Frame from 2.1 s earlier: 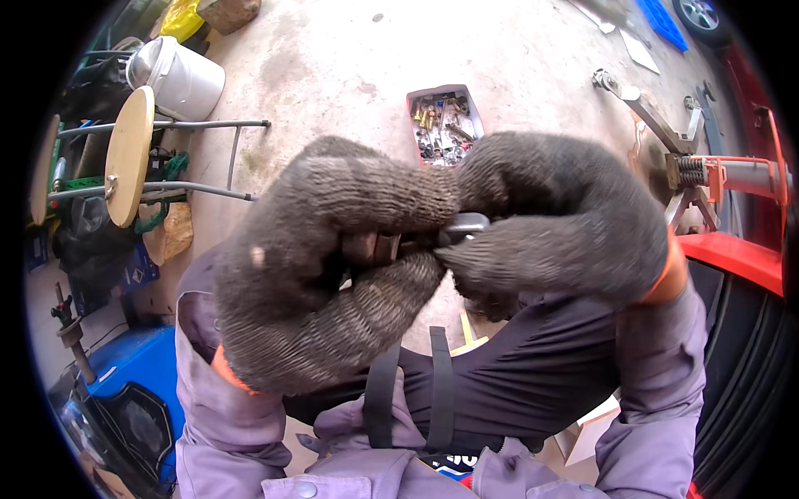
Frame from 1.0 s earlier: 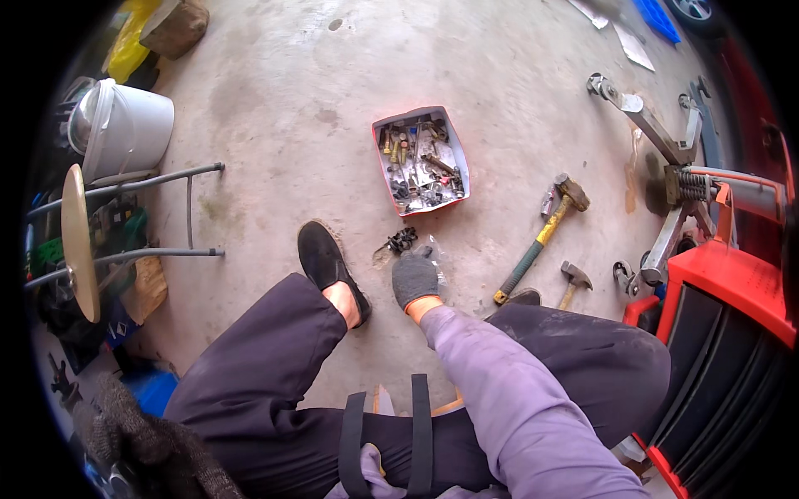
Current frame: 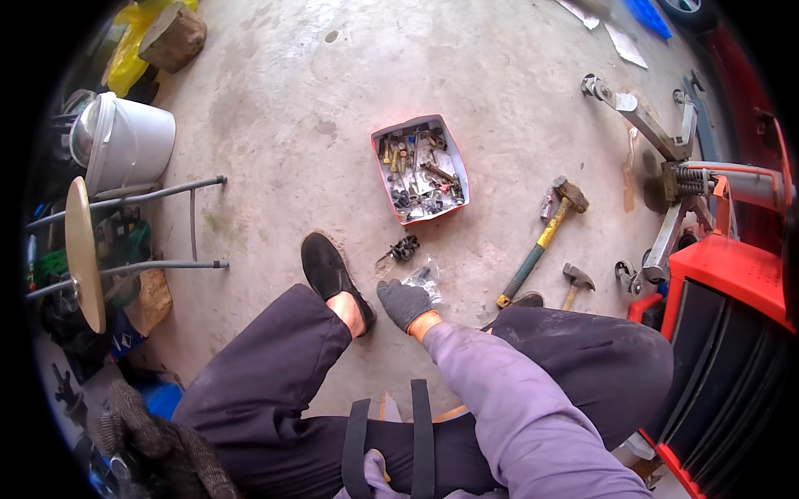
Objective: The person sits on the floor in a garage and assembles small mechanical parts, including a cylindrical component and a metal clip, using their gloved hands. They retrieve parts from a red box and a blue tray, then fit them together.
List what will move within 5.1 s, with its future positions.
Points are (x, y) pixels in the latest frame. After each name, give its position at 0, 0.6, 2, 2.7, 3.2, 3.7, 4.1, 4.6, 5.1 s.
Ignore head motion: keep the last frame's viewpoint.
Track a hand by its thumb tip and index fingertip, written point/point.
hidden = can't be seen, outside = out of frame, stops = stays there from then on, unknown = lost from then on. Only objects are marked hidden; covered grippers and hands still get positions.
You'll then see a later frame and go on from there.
metal universal joint socket: (122, 469) outside outside (400, 476) (397, 492) (399, 448) (390, 436) (395, 458) (320, 476)
L-shaped hex key: hidden hidden hidden hidden hidden (376, 428) (388, 456) (401, 486) outside
clear plastic bag of small parts: (424, 281) (410, 296) stops
left hand: (146, 444)/(120, 393) outside/(107, 432) outside/(312, 457) (397, 491)/(388, 459) outside/(368, 487) (386, 483)/(382, 400) (362, 455)/(371, 378) (383, 484)/(394, 401) outside/(376, 444)
right hand: (390, 296)/(388, 292) (390, 269)/(387, 259) outside/(362, 490) (399, 475)/(386, 440) (410, 494)/(380, 464) (410, 480)/(402, 454) outside/(395, 479) outside/(410, 477) outside

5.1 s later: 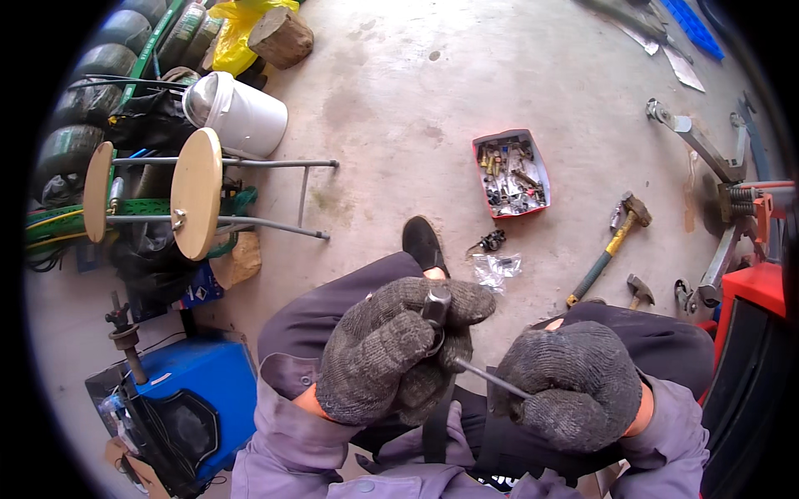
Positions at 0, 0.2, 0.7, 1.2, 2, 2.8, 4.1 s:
metal universal joint socket: (434, 312) (426, 311) (415, 313) (415, 301) (489, 365) (475, 335) (462, 326)
L-shaped hex key: (492, 379) (474, 370) (460, 364) (462, 350) hidden hidden hidden
left hand: (430, 327)/(477, 304) (416, 329)/(468, 305) (405, 336)/(449, 311) (420, 328)/(448, 308) (478, 375)/(513, 323) (464, 379)/(474, 292) (475, 339)/(476, 306)
right hand: (509, 417)/(500, 398) (495, 418)/(491, 394) (486, 402)/(488, 376) (480, 382)/(487, 364) (481, 375)/(448, 347) (474, 372)/(466, 340) (513, 213)/(509, 211)

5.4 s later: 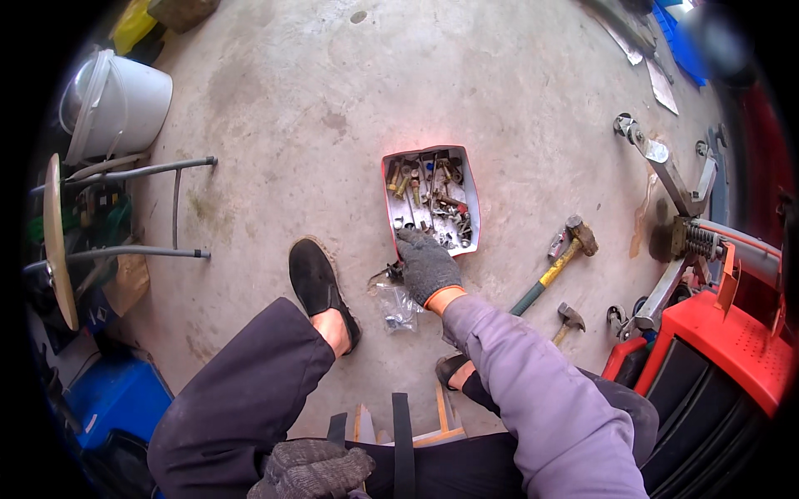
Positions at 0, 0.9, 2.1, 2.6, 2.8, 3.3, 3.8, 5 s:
metal universal joint socket: hidden hidden (353, 471) (349, 487) outside outside hidden (406, 487)
left hand: outside/(356, 469) outside/(361, 490) outside/(341, 476) outside/(340, 473) outside/(354, 489) outside outside outside/(410, 472)
right hand: (408, 258)/(400, 238) (404, 263)/(405, 250) (455, 212)/(452, 206) (450, 200)/(438, 187) (460, 168)/(448, 164) (558, 346)/(562, 325) outside (439, 492)/(427, 465)

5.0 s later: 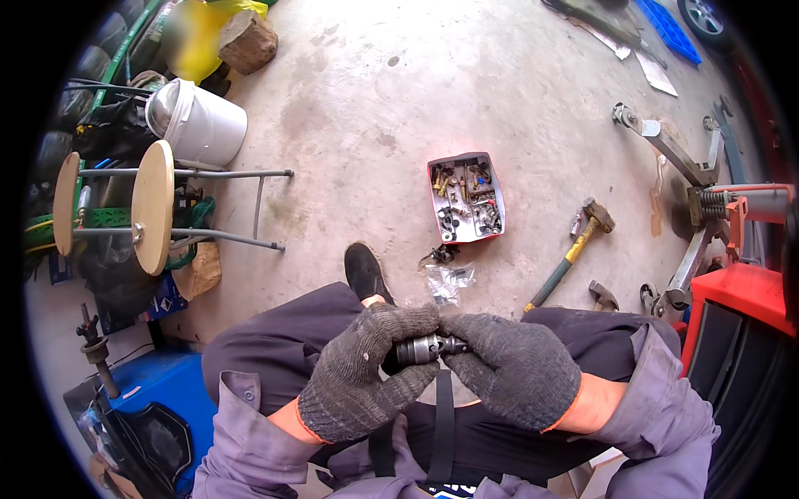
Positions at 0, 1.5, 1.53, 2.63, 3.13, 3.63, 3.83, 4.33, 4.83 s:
metal universal joint socket: (428, 349) (428, 357) (428, 357) (424, 366) (431, 362) (431, 370) (425, 363) stops
left hand: (430, 373)/(430, 324) (431, 384)/(429, 326) (430, 384)/(429, 327) (427, 399)/(435, 332) (430, 395)/(435, 316) (428, 401)/(437, 337) (422, 399)/(428, 334) (420, 382)/(430, 320) (427, 390)/(431, 330)
right hand: (458, 364)/(446, 327) (453, 372)/(449, 336) (452, 373)/(449, 337) (448, 388)/(450, 356) (452, 389)/(451, 349) (456, 392)/(451, 336) (459, 375)/(450, 327) (453, 393)/(450, 354) (459, 372)/(454, 322)

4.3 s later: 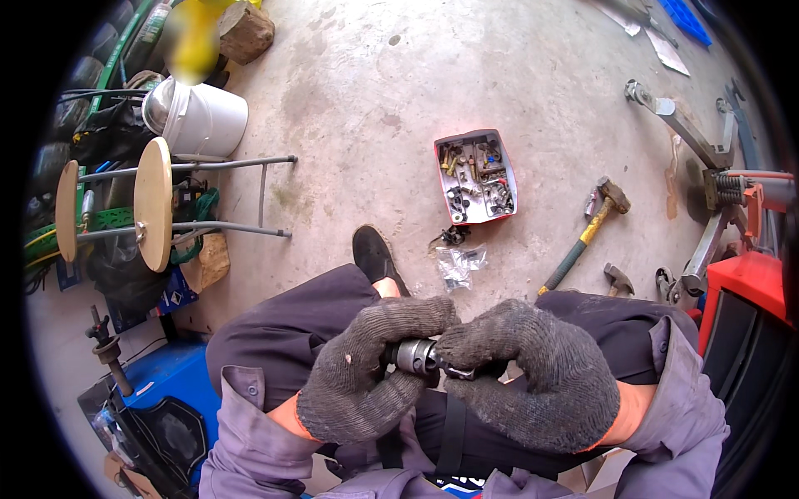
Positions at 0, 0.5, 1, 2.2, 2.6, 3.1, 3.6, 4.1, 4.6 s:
metal universal joint socket: (427, 358) (433, 355) (450, 348) (442, 348) (440, 354) (434, 337) (436, 371) (444, 372) (424, 357)
L-shaped hex key: (443, 370) (443, 368) hidden hidden (461, 386) (444, 370) hidden hidden hidden
left hand: (425, 378)/(435, 312) (433, 386)/(437, 322) (442, 380)/(451, 309) (430, 373)/(436, 298) (436, 392)/(438, 308) (427, 372)/(426, 296) (445, 400)/(449, 329) (449, 410)/(439, 332) (430, 392)/(424, 322)
right hand: (459, 392)/(455, 351) (466, 368)/(461, 315) (462, 368)/(459, 325) (465, 371)/(462, 325) (471, 358)/(457, 334) (473, 353)/(453, 325) (456, 377)/(432, 327) (453, 392)/(427, 347) (447, 379)/(426, 333)

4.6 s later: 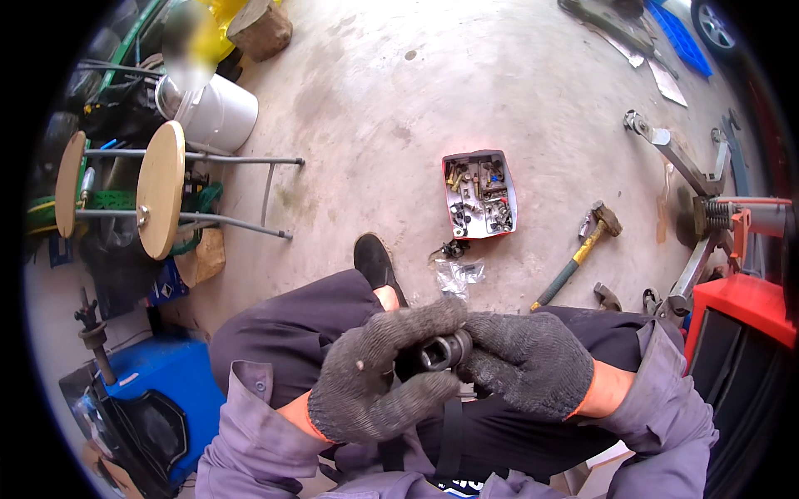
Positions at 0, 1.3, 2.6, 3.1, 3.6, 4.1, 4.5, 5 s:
metal universal joint socket: (446, 351) (438, 354) (448, 342) (448, 323) (451, 324) (444, 344) (441, 342) (429, 383)
left hand: (452, 383)/(452, 317) (444, 373)/(433, 310) (460, 370)/(464, 307) (444, 317)/(474, 305) (443, 320)/(465, 291) (427, 329)/(462, 320) (437, 329)/(463, 311) (450, 409)/(438, 348)
right hand: (464, 373)/(446, 331) (467, 379)/(456, 336) (480, 358)/(473, 324) (480, 326)/(471, 287) (474, 336)/(473, 300) (480, 365)/(461, 342) (476, 368)/(452, 336) (468, 414)/(447, 394)

